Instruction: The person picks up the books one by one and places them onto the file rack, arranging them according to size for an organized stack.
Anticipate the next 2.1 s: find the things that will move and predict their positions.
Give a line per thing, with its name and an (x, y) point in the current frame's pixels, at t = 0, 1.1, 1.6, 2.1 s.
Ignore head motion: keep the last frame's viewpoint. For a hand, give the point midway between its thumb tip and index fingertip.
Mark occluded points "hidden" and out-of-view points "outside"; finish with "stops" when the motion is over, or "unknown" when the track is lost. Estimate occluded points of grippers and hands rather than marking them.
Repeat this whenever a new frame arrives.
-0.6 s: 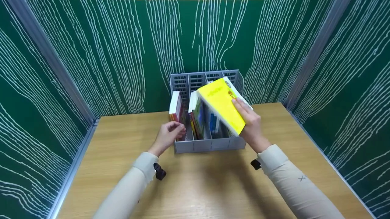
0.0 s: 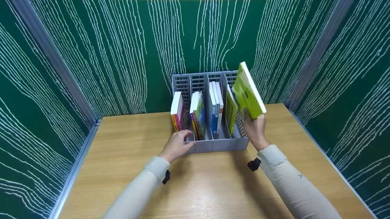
yellow-green book: (249, 91) (243, 100) (240, 101) hidden
left hand: (202, 136) (198, 143) (195, 142) unknown
right hand: (254, 105) (246, 117) (244, 118) unknown

